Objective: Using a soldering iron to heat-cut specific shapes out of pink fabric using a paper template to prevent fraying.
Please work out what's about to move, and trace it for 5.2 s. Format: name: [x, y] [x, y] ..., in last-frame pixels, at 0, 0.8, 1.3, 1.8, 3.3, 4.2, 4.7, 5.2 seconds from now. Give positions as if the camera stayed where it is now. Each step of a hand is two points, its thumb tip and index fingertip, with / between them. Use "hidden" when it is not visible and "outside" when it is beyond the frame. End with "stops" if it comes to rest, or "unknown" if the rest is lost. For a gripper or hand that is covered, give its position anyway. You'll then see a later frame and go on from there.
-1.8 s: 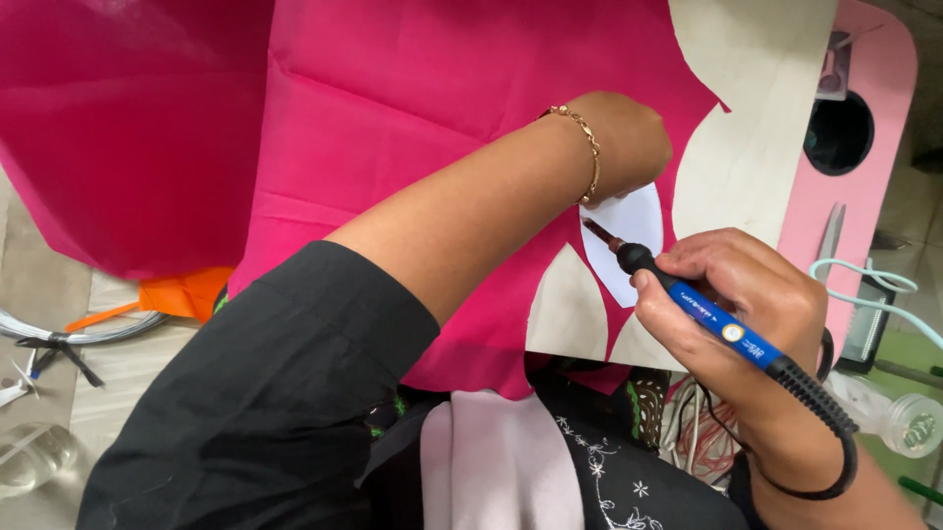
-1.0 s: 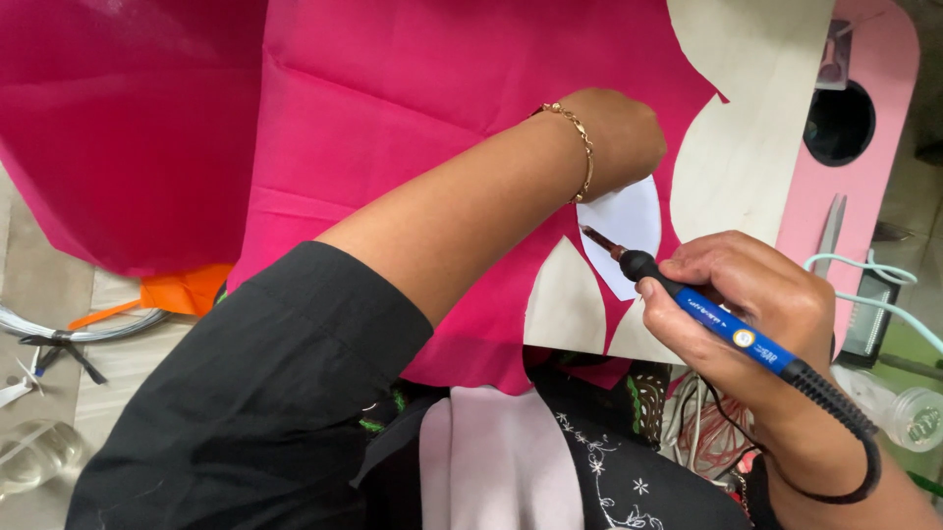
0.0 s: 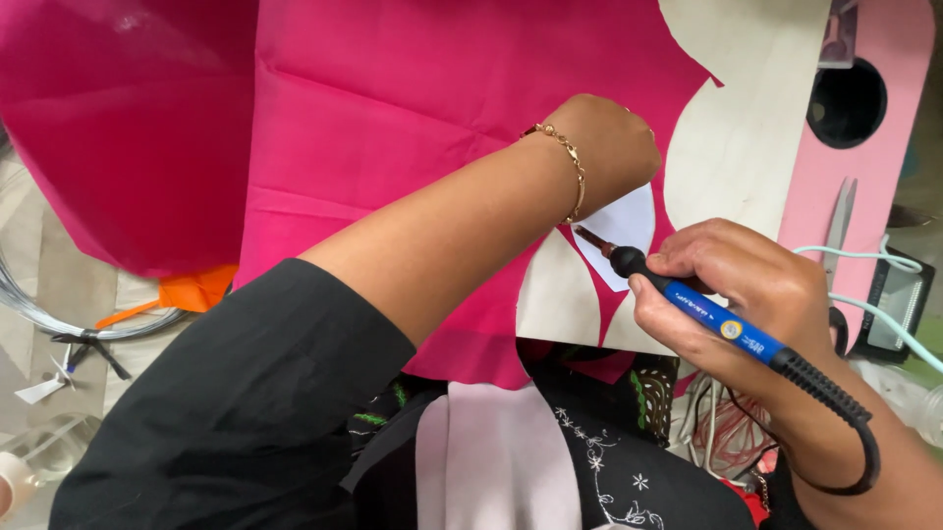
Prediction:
blue soldering iron: [691, 303] [700, 312] [707, 324] [714, 327] [730, 342] [745, 355] [747, 359] [752, 361]
left hand: [568, 185]/[602, 184] [586, 169]/[603, 185] [599, 171]/[610, 185] [590, 173]/[605, 183] [592, 183]/[605, 201] [587, 200]/[602, 202] [593, 202]/[603, 203] [603, 205]/[617, 199]
right hand: [632, 277]/[658, 278] [644, 284]/[664, 285] [645, 297]/[672, 299] [653, 301]/[677, 302] [673, 311]/[700, 320] [686, 331]/[716, 330] [690, 334]/[719, 334] [694, 341]/[721, 337]

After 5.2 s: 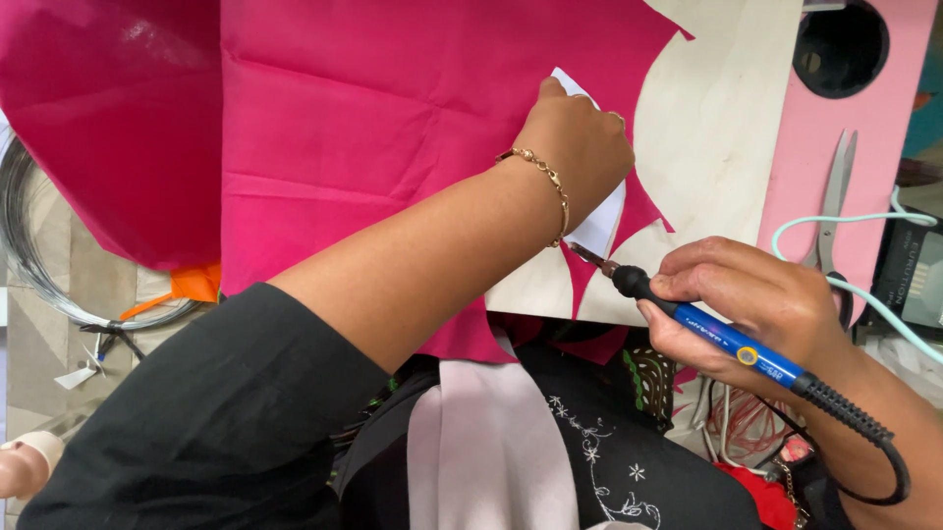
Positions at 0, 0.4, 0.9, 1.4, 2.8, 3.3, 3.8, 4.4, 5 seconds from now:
blue soldering iron: [700, 322] [704, 326] [707, 331] [707, 332] [721, 347] [725, 350] [728, 358] [736, 367] [752, 381]
left hand: [572, 177]/[589, 170] [567, 180]/[584, 176] [564, 196]/[585, 178] [571, 196]/[586, 185] [570, 208]/[586, 182] [572, 212]/[584, 187] [573, 216]/[583, 182] [579, 214]/[586, 179] [575, 204]/[581, 182]
right hand: [642, 304]/[668, 299] [647, 305]/[671, 302] [650, 308]/[673, 303] [650, 312]/[675, 307] [665, 330]/[686, 321] [667, 333]/[690, 323] [672, 340]/[696, 332] [678, 349]/[701, 340] [693, 364]/[716, 353]

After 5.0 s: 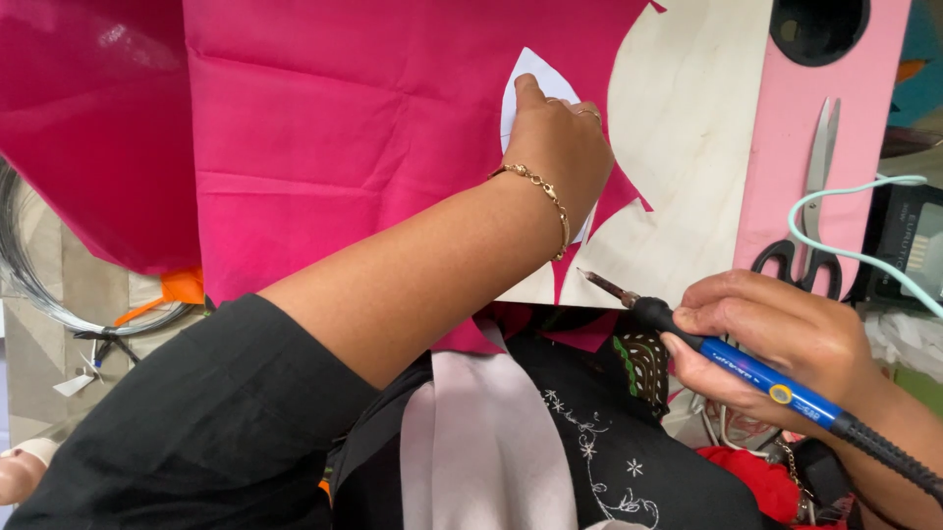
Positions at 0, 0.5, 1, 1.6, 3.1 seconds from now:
blue soldering iron: [728, 356] [755, 272] [750, 242] [745, 234] [761, 214]
right hand: [669, 341]/[692, 329] [687, 273]/[704, 265] [689, 246]/[699, 248] [684, 240]/[697, 236] [701, 227]/[714, 217]

